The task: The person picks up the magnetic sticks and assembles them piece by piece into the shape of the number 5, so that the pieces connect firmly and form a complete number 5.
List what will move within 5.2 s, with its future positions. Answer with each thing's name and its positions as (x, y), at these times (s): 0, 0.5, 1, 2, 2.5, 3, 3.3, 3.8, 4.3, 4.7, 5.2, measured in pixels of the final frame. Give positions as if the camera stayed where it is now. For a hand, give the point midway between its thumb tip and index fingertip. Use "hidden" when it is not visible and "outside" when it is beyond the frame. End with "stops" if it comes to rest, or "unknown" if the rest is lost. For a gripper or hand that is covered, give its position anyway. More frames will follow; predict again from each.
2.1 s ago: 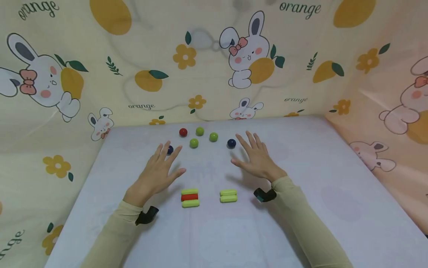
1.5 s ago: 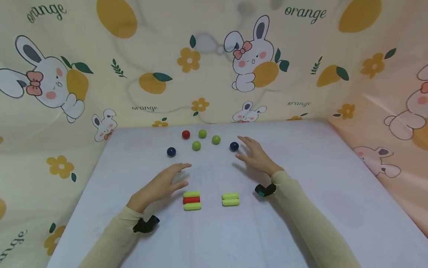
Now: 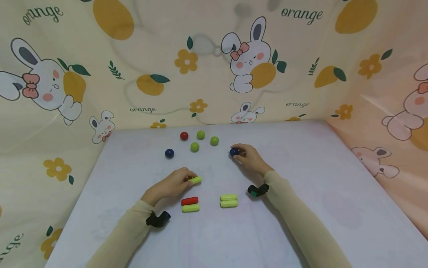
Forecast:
lime green magnetic stick: (194, 181) (202, 174) (207, 172) (212, 171) stops
dark blue magnetic ball: (234, 152) (233, 159) (229, 165) (225, 170) stops
left hand: (198, 181) (207, 175) (213, 172) (217, 171) (219, 171) (204, 169) (192, 155) (177, 147) (177, 152) (175, 154) (177, 157)
right hand: (236, 152) (236, 159) (232, 165) (229, 170) stops

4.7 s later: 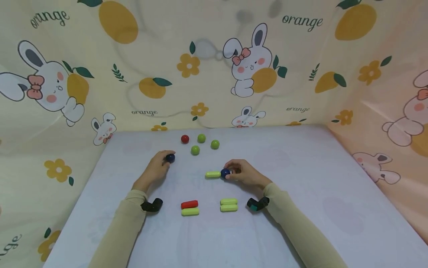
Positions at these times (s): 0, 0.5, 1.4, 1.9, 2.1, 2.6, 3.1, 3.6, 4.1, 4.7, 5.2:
dark blue magnetic ball: (170, 158) (171, 160) (182, 164) (190, 168) (191, 169) (194, 171) (198, 173) (200, 174) (201, 174) (201, 172) (201, 170)
left hand: (175, 157) (177, 160) (189, 163) (196, 167) (198, 168) (201, 170) (205, 172) (207, 172) (204, 169) (196, 176) (197, 190)

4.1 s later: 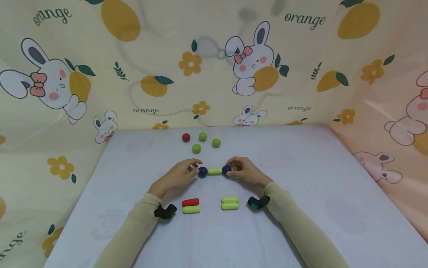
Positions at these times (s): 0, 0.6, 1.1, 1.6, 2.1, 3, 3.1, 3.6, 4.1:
red magnetic stick: (191, 203) (191, 203) (191, 203) (191, 203) (191, 202) (194, 189) (196, 187) (200, 185) (201, 181)
left hand: (205, 167) (197, 174) (198, 189) (198, 196) (196, 200) (200, 190) (201, 188) (205, 184) (206, 179)

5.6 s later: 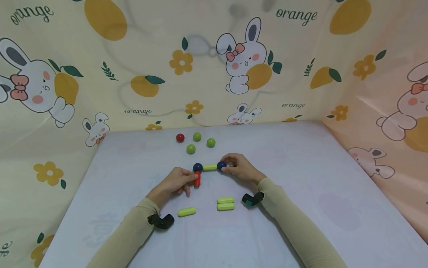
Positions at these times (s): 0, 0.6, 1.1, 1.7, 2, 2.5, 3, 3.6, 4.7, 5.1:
green magnetic ball: (211, 142) (211, 142) (211, 142) (211, 142) (212, 144) (215, 146) (209, 174) (202, 189) (199, 188) (198, 188)
right hand: (225, 165) (224, 163) (225, 154) (214, 140) (214, 144) (218, 145) (212, 174) (203, 190) (201, 187) (202, 185)

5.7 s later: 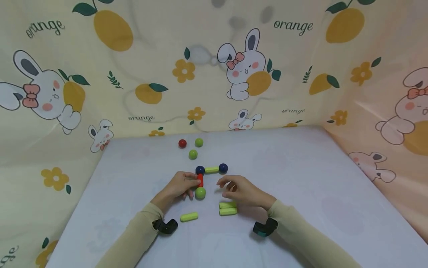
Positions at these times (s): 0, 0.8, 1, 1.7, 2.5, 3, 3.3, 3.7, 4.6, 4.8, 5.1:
lime green magnetic stick: (228, 205) (226, 205) (226, 204) (216, 191) stops
green magnetic ball: (193, 154) (193, 154) (193, 154) (193, 154) (193, 154) (193, 154) (193, 154) (193, 154) (193, 156) (194, 157) (208, 157)
right hand: (224, 190) (231, 202) (229, 200) (219, 191) (218, 188) (218, 189) (218, 185) (218, 166) (197, 157) (197, 156) (210, 158)

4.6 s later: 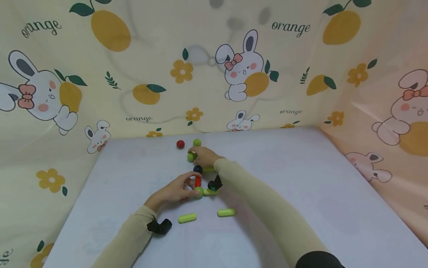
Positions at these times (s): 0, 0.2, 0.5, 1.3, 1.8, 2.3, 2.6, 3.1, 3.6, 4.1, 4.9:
green magnetic ball: (191, 157) (192, 158) (206, 158) (226, 189) (224, 190) (224, 189) (224, 190) (224, 189) (224, 189) (224, 189) (222, 185)
right hand: (195, 158) (195, 157) (208, 159) (230, 191) (226, 191) (227, 190) (227, 191) (227, 190) (227, 189) (230, 178) (228, 208)

